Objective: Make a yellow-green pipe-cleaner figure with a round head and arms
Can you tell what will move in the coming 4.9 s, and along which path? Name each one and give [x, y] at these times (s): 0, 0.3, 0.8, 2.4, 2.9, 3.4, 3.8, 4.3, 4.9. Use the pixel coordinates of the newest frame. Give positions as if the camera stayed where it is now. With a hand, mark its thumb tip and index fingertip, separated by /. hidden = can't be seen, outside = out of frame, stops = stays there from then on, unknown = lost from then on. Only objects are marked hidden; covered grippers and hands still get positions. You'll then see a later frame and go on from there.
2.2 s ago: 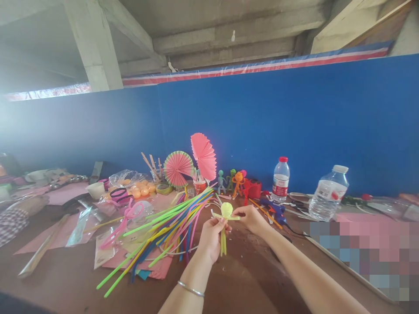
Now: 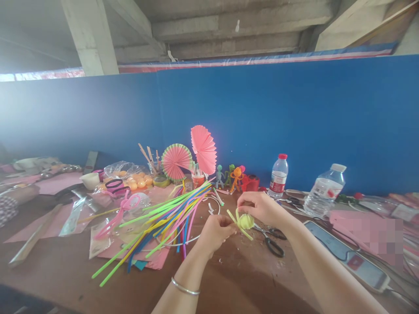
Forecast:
yellow-green pipe-cleaner figure: [240, 224] [239, 222] [237, 221] [250, 252] [252, 253] [226, 208] [215, 201] [219, 208] [227, 211]
left hand: [237, 226]/[237, 232] [235, 228]/[236, 229] [235, 221]/[234, 226] [243, 258]/[244, 253] [249, 257]/[245, 258] [224, 209]/[224, 213] [213, 202]/[213, 206] [217, 207]/[219, 210] [226, 213]/[226, 217]
right hand: [240, 207]/[240, 211] [241, 206]/[241, 209] [241, 205]/[240, 208] [237, 232]/[235, 234] [234, 221]/[233, 221] [233, 209]/[233, 212] [225, 211]/[224, 214] [227, 212]/[226, 218] [235, 215]/[240, 222]

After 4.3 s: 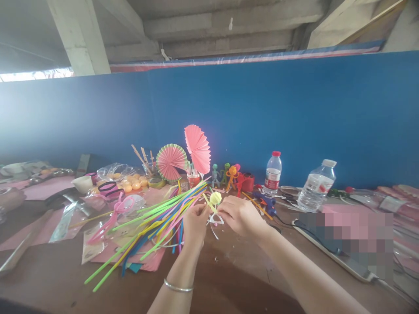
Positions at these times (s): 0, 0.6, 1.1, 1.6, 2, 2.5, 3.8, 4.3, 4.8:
yellow-green pipe-cleaner figure: [213, 208] [222, 210] [220, 211] [219, 212] [225, 219] [229, 222] [209, 204] [236, 224] [231, 213]
left hand: [211, 207]/[214, 210] [220, 212]/[220, 216] [219, 208]/[219, 217] [217, 212]/[218, 221] [224, 220]/[226, 227] [224, 224]/[226, 224] [207, 206]/[207, 208] [228, 227]/[234, 232] [230, 217]/[229, 222]
right hand: [221, 211]/[220, 217] [229, 214]/[234, 221] [230, 211]/[233, 220] [232, 216]/[230, 222] [227, 215]/[228, 217] [228, 212]/[229, 216] [218, 221]/[222, 227] [234, 211]/[234, 217] [236, 196]/[230, 192]

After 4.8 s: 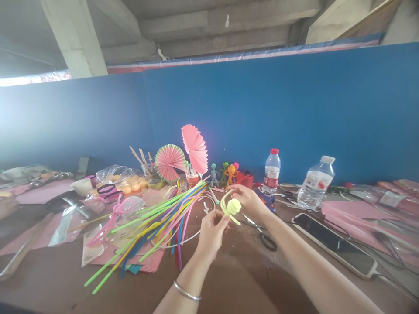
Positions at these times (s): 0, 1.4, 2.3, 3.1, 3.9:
yellow-green pipe-cleaner figure: [229, 213] [220, 210] [218, 210] [208, 208] [230, 202]
left hand: [229, 216]/[228, 222] [216, 210]/[216, 211] [218, 211]/[221, 210] [211, 208]/[212, 212] [232, 201]/[232, 207]
right hand: [234, 196]/[228, 191] [220, 209]/[218, 211] [219, 209]/[220, 209] [219, 214]/[216, 216] [232, 203]/[231, 207]

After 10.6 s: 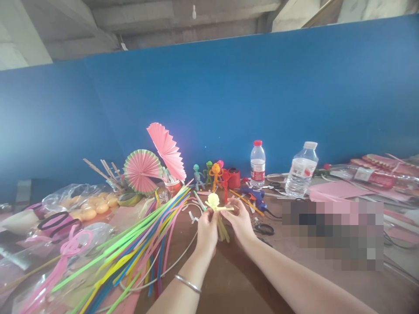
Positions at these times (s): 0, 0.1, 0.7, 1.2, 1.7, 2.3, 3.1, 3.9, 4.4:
left hand: [219, 211]/[221, 208] [217, 210]/[220, 208] [218, 213]/[218, 210] [221, 212]/[224, 210] [219, 211]/[219, 211] [218, 212]/[218, 210] [221, 212]/[224, 209] [215, 209]/[209, 204] [221, 215]/[219, 208]
right hand: [222, 211]/[225, 202] [221, 211]/[223, 206] [220, 211]/[219, 212] [223, 210]/[223, 209] [223, 209]/[224, 209] [222, 210]/[225, 209] [222, 211]/[224, 209] [223, 209]/[219, 210] [220, 213]/[226, 212]

